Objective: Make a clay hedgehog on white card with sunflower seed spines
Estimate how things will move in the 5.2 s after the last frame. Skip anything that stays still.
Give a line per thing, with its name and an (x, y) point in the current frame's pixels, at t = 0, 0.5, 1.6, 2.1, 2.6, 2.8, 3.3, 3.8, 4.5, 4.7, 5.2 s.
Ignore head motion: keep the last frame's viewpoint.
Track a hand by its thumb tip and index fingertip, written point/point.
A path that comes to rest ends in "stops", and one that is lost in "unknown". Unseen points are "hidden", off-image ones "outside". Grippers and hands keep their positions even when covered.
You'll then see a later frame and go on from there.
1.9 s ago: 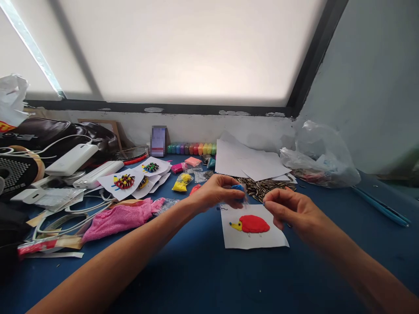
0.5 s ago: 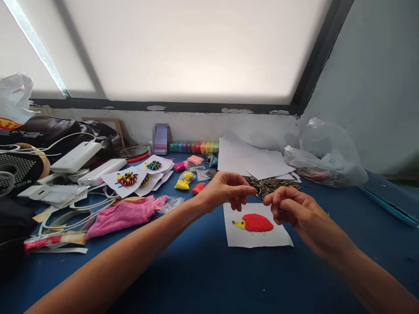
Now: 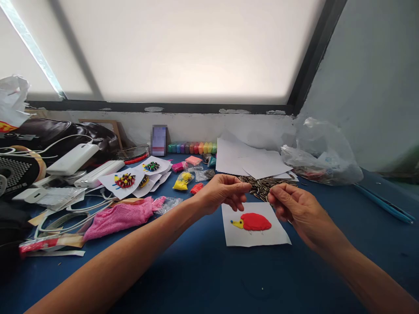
small piece of blue clay: hidden hidden (293, 186) hidden hidden hidden (268, 201) (276, 195) hidden hidden hidden
left hand: (257, 185)/(244, 193) (262, 193)/(254, 197) (271, 205)/(261, 202) (271, 195)/(267, 212) (259, 179)/(282, 214) (262, 181)/(284, 214) (272, 208)/(267, 208) (245, 192)/(246, 191) (236, 204)/(243, 205) stops
right hand: (268, 186)/(272, 198) (269, 187)/(270, 196) (286, 182)/(299, 209) (260, 201)/(260, 187) (264, 200)/(264, 185) (266, 201)/(267, 184) (270, 198)/(264, 189) (277, 202)/(276, 202) (271, 229)/(268, 231) (267, 229)/(265, 233) (264, 229)/(263, 235)

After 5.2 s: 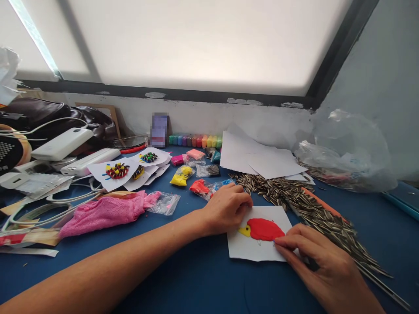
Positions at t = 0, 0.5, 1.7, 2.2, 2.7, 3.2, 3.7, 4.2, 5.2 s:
left hand: (243, 206)/(250, 209) (243, 206)/(250, 209) (243, 206)/(250, 208) (243, 207)/(249, 209) (242, 206)/(249, 208) (243, 206)/(249, 209) (243, 206)/(250, 209) (251, 215)/(253, 213) (247, 210)/(255, 213)
right hand: (279, 243)/(276, 250) (278, 245)/(276, 251) (286, 254)/(273, 250) (288, 261)/(272, 247) (293, 258)/(273, 242) (295, 258)/(273, 242) (298, 247)/(291, 252) (290, 214)/(277, 215) (292, 217)/(281, 219)

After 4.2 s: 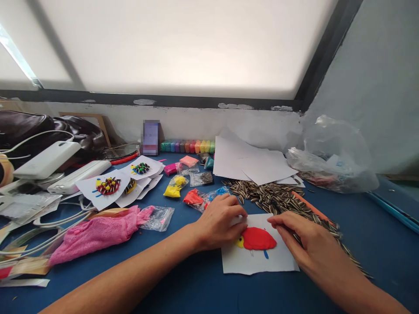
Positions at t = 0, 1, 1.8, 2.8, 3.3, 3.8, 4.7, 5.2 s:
left hand: (244, 224)/(246, 221) (240, 219)/(247, 221) (260, 267)/(265, 230) (252, 275)/(266, 229) (253, 275)/(266, 233) stops
right hand: (279, 223)/(268, 224) (282, 225)/(271, 227) (293, 264)/(270, 253) (289, 268)/(264, 249) (290, 267)/(267, 248) (294, 270)/(268, 255) (295, 268)/(268, 256) (295, 272)/(269, 259)

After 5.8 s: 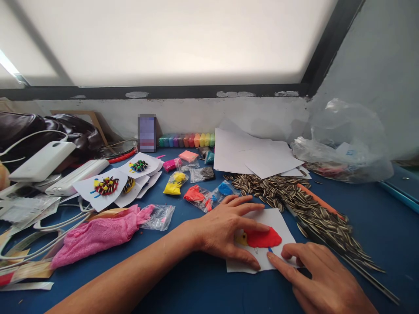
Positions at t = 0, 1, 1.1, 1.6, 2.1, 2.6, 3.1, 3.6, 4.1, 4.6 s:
small clear bag of blue clay: (223, 188) (223, 188) (223, 188) (223, 188) (223, 188) (223, 188) (223, 188) (223, 188) (229, 191) (246, 181)
left hand: (259, 274)/(273, 233) (258, 274)/(272, 231) (258, 274)/(272, 232) (259, 275)/(272, 232) (258, 273)/(272, 231) (259, 276)/(273, 231) (261, 279)/(273, 231) (259, 272)/(274, 233) (225, 198)/(224, 180) (243, 176)/(237, 185)
right hand: (296, 266)/(268, 255) (300, 271)/(275, 253) (301, 272)/(274, 255) (299, 268)/(269, 254) (301, 266)/(270, 251) (300, 268)/(269, 255) (301, 266)/(271, 253) (299, 264)/(293, 270) (303, 224)/(295, 225) (282, 196)/(280, 199)

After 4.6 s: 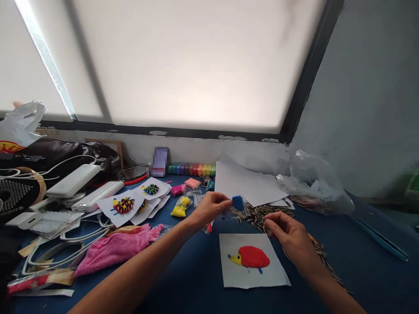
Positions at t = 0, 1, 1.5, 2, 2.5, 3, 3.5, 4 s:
small clear bag of blue clay: (238, 204) (239, 204) (248, 212) (249, 213) (247, 215) (252, 216) (253, 219) (251, 216)
left hand: (236, 201)/(232, 208) (250, 206)/(241, 203) (254, 213)/(248, 213) (257, 217)/(253, 215) (252, 215)/(245, 213) (256, 224)/(257, 223) (255, 230)/(258, 228) (254, 225)/(256, 226)
right hand: (262, 216)/(264, 220) (254, 222)/(253, 225) (264, 215)/(260, 221) (260, 218)/(259, 226) (268, 218)/(265, 213) (261, 225)/(261, 229) (257, 227)/(258, 233) (262, 226)/(257, 231)

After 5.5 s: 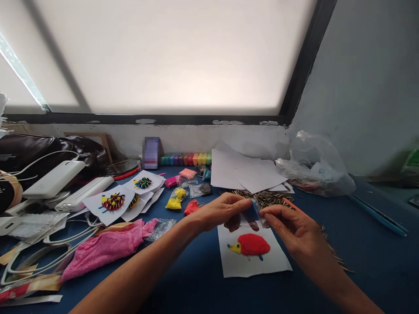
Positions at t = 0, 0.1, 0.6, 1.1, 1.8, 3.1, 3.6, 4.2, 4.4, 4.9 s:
small clear bag of blue clay: (252, 210) (252, 211) (254, 218) (250, 216) (250, 212) (240, 202) (226, 203) (213, 205) stops
small piece of blue clay: hidden hidden hidden hidden hidden (273, 212) (273, 214) (265, 215) stops
left hand: (255, 200)/(256, 221) (256, 201)/(253, 220) (262, 209)/(255, 221) (266, 219)/(259, 220) (267, 217)/(257, 216) (252, 203)/(247, 198) (240, 198)/(245, 198) (273, 226)/(277, 233) (271, 211)/(281, 226) (268, 213)/(262, 219)
right hand: (265, 213)/(259, 215) (264, 214)/(257, 216) (255, 221)/(255, 218) (259, 221)/(259, 228) (259, 214)/(258, 222) (275, 206)/(272, 202) (273, 208)/(271, 207) (269, 216)/(264, 216) (272, 217)/(262, 213) (267, 214)/(259, 205)

